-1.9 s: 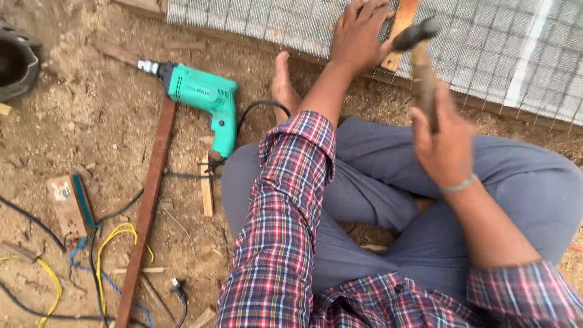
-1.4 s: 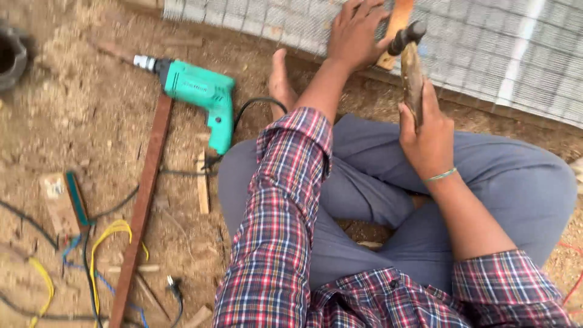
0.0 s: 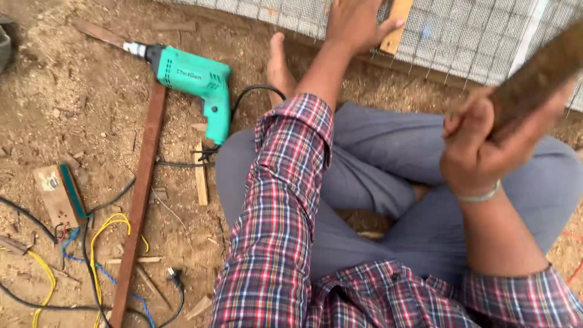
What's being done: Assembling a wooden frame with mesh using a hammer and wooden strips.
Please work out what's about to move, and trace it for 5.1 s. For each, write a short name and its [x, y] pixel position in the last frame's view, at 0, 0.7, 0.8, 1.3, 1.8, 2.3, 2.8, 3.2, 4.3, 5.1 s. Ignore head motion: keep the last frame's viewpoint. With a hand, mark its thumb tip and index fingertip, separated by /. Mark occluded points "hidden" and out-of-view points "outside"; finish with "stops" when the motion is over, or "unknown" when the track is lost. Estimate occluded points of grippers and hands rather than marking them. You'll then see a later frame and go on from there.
hammer with wooden handle: [539, 73] [495, 57] [407, 73] [479, 8] outside outside outside outside outside [414, 58]
left hand: [401, 24]/outside [396, 26]/outside [395, 28]/outside [396, 25]/outside [396, 24]/outside [395, 24]/outside [394, 25]/outside [395, 25]/outside [392, 25]/outside [388, 32]/[376, 6]
right hand: [476, 97]/[536, 71] [448, 101]/[494, 69] [407, 100]/[422, 74] [451, 65]/[489, 28] [473, 42]/outside [474, 42]/outside [476, 36]/outside [456, 58]/[491, 10] [468, 52]/[490, 15] [411, 95]/[414, 78]

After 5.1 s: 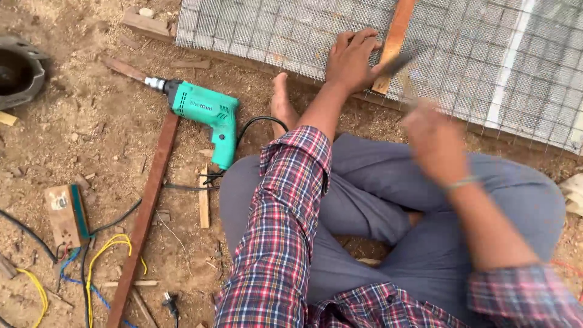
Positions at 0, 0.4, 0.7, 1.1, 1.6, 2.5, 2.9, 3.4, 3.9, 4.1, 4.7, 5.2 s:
hammer with wooden handle: [410, 91] [507, 54] [410, 96] [440, 77] [495, 69] [403, 102] [420, 93] [454, 85] [445, 89] [438, 89] [437, 88] [434, 100]
left hand: [386, 68]/[375, 46] [387, 68]/[375, 45] [388, 66]/[374, 43] [383, 67]/[372, 44] [385, 66]/[372, 44] [379, 72]/[369, 46] [378, 73]/[367, 47] [379, 71]/[367, 44] [384, 70]/[374, 36] [382, 70]/[375, 39] [392, 45]/[375, 26] [388, 46]/[381, 35]
right hand: [409, 124]/[411, 109] [471, 87]/[502, 53] [407, 124]/[423, 96] [418, 118]/[441, 92] [456, 108]/[489, 78] [412, 126]/[418, 96] [420, 117]/[431, 90] [448, 110]/[443, 97] [437, 96]/[444, 83] [432, 99]/[439, 83] [430, 96]/[437, 83] [430, 116]/[433, 107]

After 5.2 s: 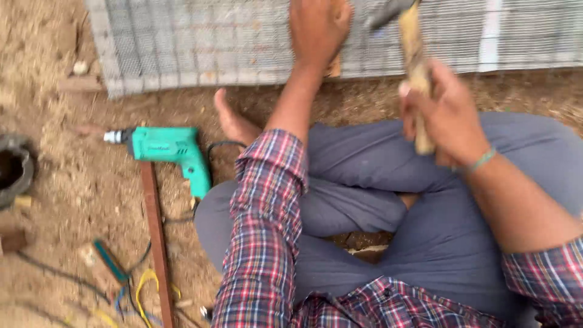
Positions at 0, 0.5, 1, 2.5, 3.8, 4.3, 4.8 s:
hammer with wooden handle: [414, 59] [371, 117] [360, 120] stops
left hand: [348, 5]/outside outside [273, 60]/[264, 38] [268, 57]/[245, 33] [278, 65]/[259, 36] [387, 124]/[386, 103] [375, 101]/[376, 93]
right hand: [402, 92]/[407, 76] [350, 133]/[362, 153] outside outside outside outside [389, 110]/[395, 99]

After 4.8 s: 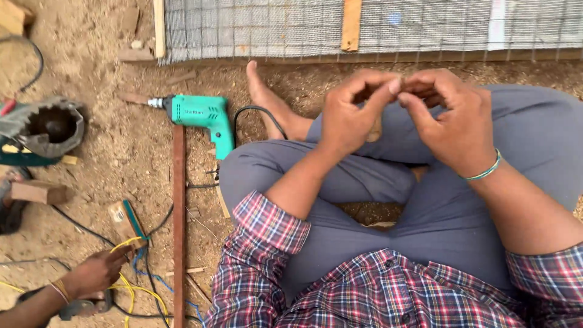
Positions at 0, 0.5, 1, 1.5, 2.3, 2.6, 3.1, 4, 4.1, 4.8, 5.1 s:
hammer with wooden handle: [374, 130] [374, 130] [389, 100] [429, 14] [405, 22] [400, 22] [371, 27] [376, 30] [371, 36] [364, 29] [365, 40]
small metal nail: [399, 89] [373, 53] [355, 27] [353, 27] [350, 27] [350, 28] [349, 32] [350, 32] [349, 33] [346, 38] [346, 38]
left hand: [392, 87]/[393, 82] [354, 10]/[353, 2] [358, 25]/[358, 18] [357, 26]/[357, 22] [355, 25]/[355, 21] [355, 27]/[356, 23] [354, 31]/[343, 4] [356, 35]/[340, 4] [355, 34]/outside [326, 39]/outside [330, 41]/outside
right hand: [403, 95]/[409, 86] [398, 107]/[397, 108] [399, 106]/[403, 95] [435, 57]/[435, 44] [406, 61]/[417, 42] [404, 60]/[414, 40] [392, 68]/[407, 24] [392, 72]/[407, 30] [392, 76]/[406, 35] [384, 74]/[400, 27] [386, 85]/[398, 42]

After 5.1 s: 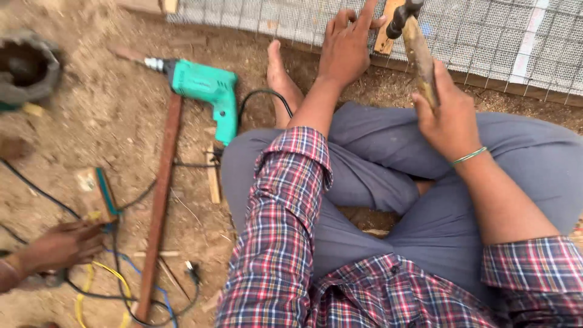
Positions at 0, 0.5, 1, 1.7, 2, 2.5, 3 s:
hammer with wooden handle: [418, 53] [419, 55] [432, 45] [435, 53] [437, 40] [470, 36] [468, 41]
right hand: [415, 101]/[439, 61] [419, 98]/[443, 56] [421, 87]/[451, 47] [418, 99]/[465, 60] [419, 91]/[457, 54] [437, 91]/[482, 58] [435, 93]/[480, 60]

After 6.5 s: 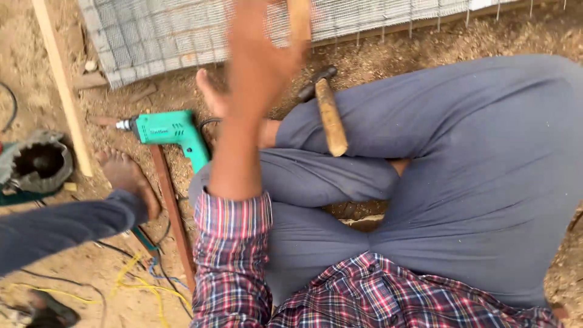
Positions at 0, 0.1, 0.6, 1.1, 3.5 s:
left hand: [308, 24]/outside [389, 110]/[381, 65] [356, 91]/[359, 82] [337, 69]/[336, 50] [283, 66]/[277, 43]
right hand: [534, 133]/[543, 123] [500, 129]/[511, 119] [379, 84]/[376, 91] [353, 65]/[345, 69] unknown

